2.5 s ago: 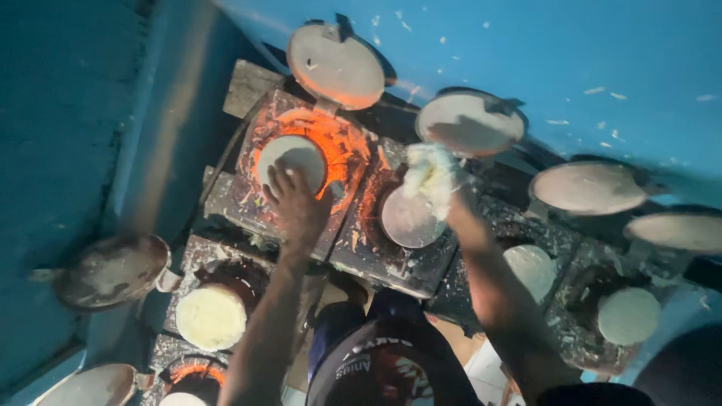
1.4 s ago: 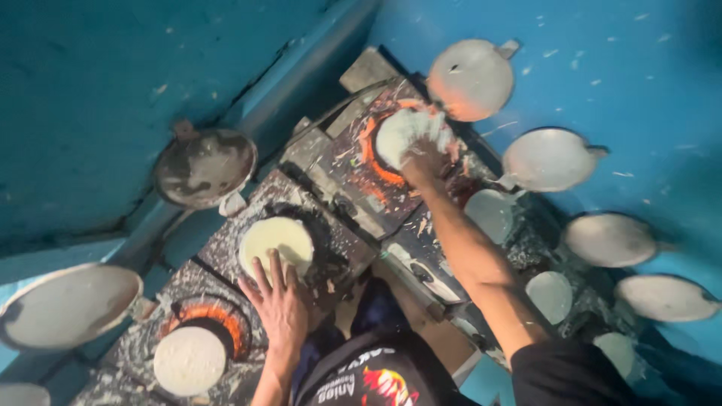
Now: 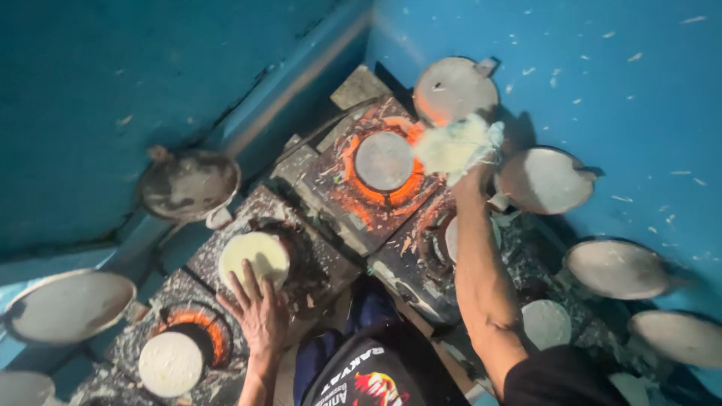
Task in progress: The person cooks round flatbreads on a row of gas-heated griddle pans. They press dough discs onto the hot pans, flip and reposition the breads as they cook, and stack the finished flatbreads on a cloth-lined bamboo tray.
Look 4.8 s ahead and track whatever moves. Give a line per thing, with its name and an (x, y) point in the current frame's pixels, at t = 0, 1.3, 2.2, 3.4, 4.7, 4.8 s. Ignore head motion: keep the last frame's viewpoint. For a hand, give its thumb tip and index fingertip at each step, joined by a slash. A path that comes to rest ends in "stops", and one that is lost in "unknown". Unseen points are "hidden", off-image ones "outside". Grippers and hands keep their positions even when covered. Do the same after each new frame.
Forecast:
large lump of white dough: (457, 147) (276, 240) (288, 217) (189, 338) (196, 316) (234, 261)
stack of pale round flatbreads: (255, 261) (191, 337) (186, 344) outside outside outside
left hand: (282, 295)/(265, 277) (223, 354)/(205, 344) (222, 376)/(200, 359) outside outside outside
right hand: (453, 140)/(444, 129) (271, 262)/(254, 235) (287, 220)/(282, 195) (180, 368)/(169, 353) (192, 334)/(189, 299) (220, 258)/(235, 227)

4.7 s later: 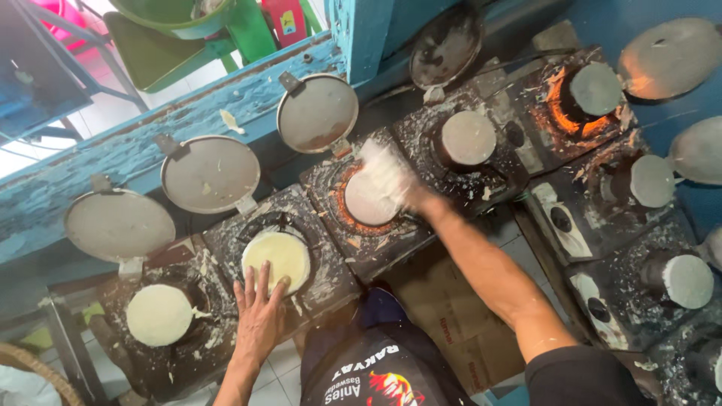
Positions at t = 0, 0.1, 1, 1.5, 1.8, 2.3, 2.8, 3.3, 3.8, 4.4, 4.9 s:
large lump of white dough: (385, 173) (430, 138) (448, 234) (351, 286) (296, 265) (310, 239) (286, 245) (297, 247) (275, 275) (207, 346) (212, 344)
stack of pale round flatbreads: (276, 262) (276, 261) (274, 251) (133, 316) (142, 316) (144, 312) (152, 307) (154, 308) (117, 312) outside outside
left hand: (278, 307)/(285, 279) (277, 306)/(284, 280) (267, 264)/(271, 244) (169, 329)/(170, 312) (190, 337)/(178, 317) (200, 322)/(181, 307) (203, 316)/(184, 309) (211, 321)/(180, 309) (128, 316)/(127, 306) outside outside
right hand: (383, 183)/(376, 159) (433, 124)/(437, 110) (470, 204)/(439, 195) (357, 261)/(332, 257) (283, 268)/(280, 260) (304, 251)/(316, 238) (277, 251)/(277, 236) (289, 248)/(286, 233) (268, 253)/(256, 260) (205, 304)/(178, 335) (202, 314)/(192, 324)

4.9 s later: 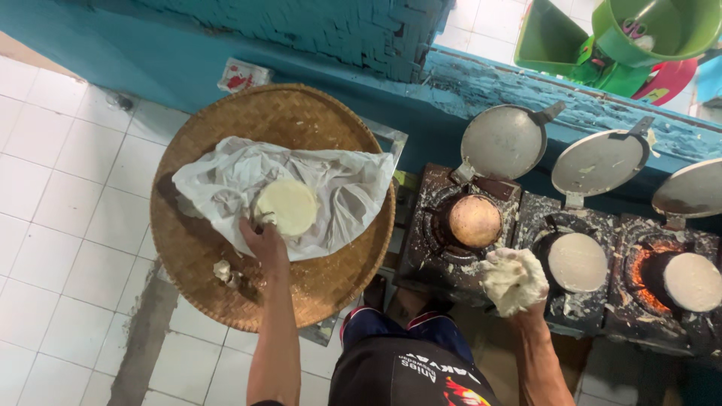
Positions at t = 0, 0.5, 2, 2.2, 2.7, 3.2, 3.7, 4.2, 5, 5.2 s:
large lump of white dough: (513, 280) (528, 274) (482, 243) (523, 260) (497, 260) (568, 339) outside outside outside outside
stack of pale round flatbreads: (287, 208) (291, 206) (318, 208) (318, 208) (318, 208) (318, 208) hidden hidden hidden hidden
left hand: (269, 222)/(245, 207) (290, 244)/(273, 223) (413, 325)/(423, 312) (413, 322)/(420, 310) (407, 331)/(411, 317) (437, 343)/(449, 333) outside outside outside outside
right hand: (530, 255)/(509, 253) (555, 243)/(524, 238) (480, 243)/(478, 227) (510, 247)/(513, 233) (497, 258)/(495, 249) (597, 329)/(560, 311) outside unknown

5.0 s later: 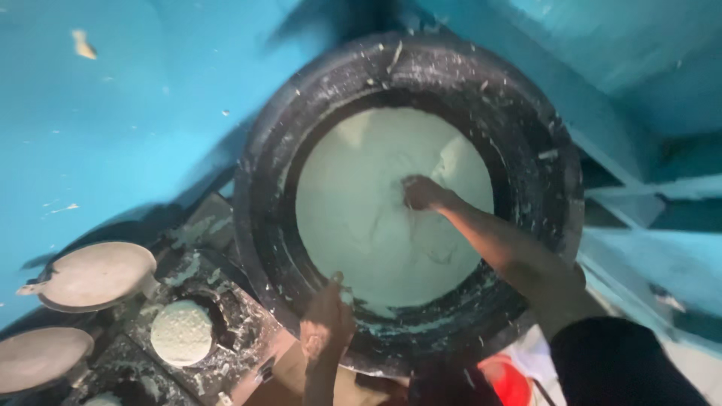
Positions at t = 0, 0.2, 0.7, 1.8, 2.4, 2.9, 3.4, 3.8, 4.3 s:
large lump of white dough: (572, 361) (523, 326) (444, 269) (425, 237) (503, 229) (413, 227) (421, 252) (398, 284) (323, 318)
stack of pale round flatbreads: (182, 333) (182, 333) (182, 333) (182, 333) (182, 333) (182, 333) (195, 323) (198, 317) (96, 349)
left hand: (338, 298)/(338, 272) (340, 302)/(341, 278) (356, 284)/(354, 262) (348, 297)/(342, 262) (350, 300)/(350, 270) (250, 312)/(233, 302) (179, 326)/(147, 318) (212, 343)/(196, 319) (87, 363)/(80, 352)
right hand: (405, 201)/(405, 198) (379, 231)/(378, 225) (446, 277)/(426, 264) (440, 208)/(408, 210) (543, 205)/(509, 195) (440, 196)/(413, 212) (448, 219)/(413, 224) (427, 253)/(391, 252) (326, 284)/(296, 284)

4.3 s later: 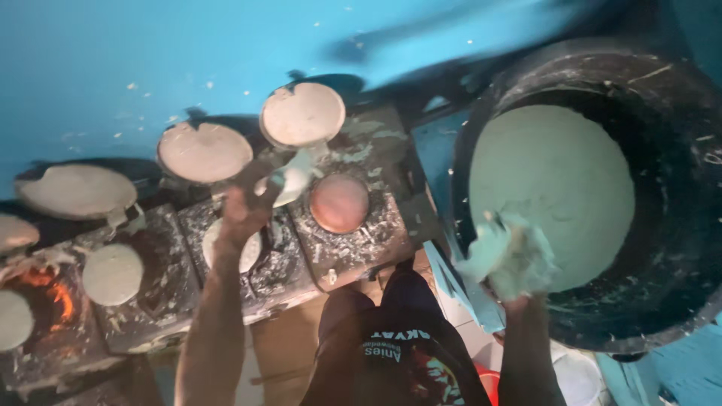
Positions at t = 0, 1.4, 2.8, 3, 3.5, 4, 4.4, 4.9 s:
large lump of white dough: (510, 255) (351, 199) (355, 261) (337, 271) (251, 237) (239, 250) (240, 234) (241, 238)
stack of pale round flatbreads: (293, 177) (235, 242) (243, 226) (144, 211) (127, 265) (115, 271) (113, 271) (123, 269)
left hand: (277, 184)/(275, 172) (251, 283)/(246, 253) (228, 226)/(235, 211) (132, 228)/(139, 217) (145, 293)/(144, 277) (154, 298)/(140, 275) (151, 295)/(139, 277) (170, 282)/(141, 269)
right hand: (534, 229)/(495, 217) (348, 215)/(347, 203) (384, 260)/(354, 237) (336, 267)/(332, 252) (240, 259)/(240, 245) (233, 278)/(228, 265) (235, 249)/(230, 234) (240, 243)/(238, 228)

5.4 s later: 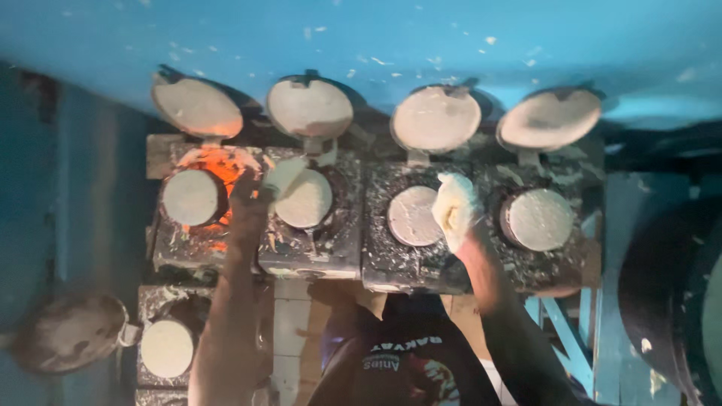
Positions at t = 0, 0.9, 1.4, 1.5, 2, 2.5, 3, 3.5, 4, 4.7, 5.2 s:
large lump of white dough: (456, 210) (379, 283) (376, 271) (384, 280) (445, 263) (423, 270) (440, 269) (410, 284) (416, 271) (311, 184) (330, 179)
stack of pale round flatbreads: (284, 177) (178, 342) (166, 345) stops
thin round flatbread: (303, 198) (303, 198) (303, 198) (303, 198) (308, 203) (307, 202) (310, 197) (309, 195) (307, 196) (185, 190) (192, 194)
left hand: (272, 186)/(270, 178) (203, 365)/(184, 345) (339, 201)/(349, 191) (333, 197)/(343, 192) (296, 195)/(303, 163) (300, 193)/(295, 172) (308, 212)/(306, 196) (314, 209)/(309, 203) (333, 221)/(321, 203) (206, 209)/(205, 197) (221, 220)/(214, 199)
right hand: (475, 182)/(451, 184) (387, 244)/(360, 248) (370, 265)/(350, 253) (380, 278)/(364, 261) (437, 278)/(418, 251) (434, 269)/(411, 254) (445, 282)/(411, 263) (425, 276)/(400, 260) (412, 275)/(403, 244) (306, 200)/(297, 184) (318, 207)/(319, 182)

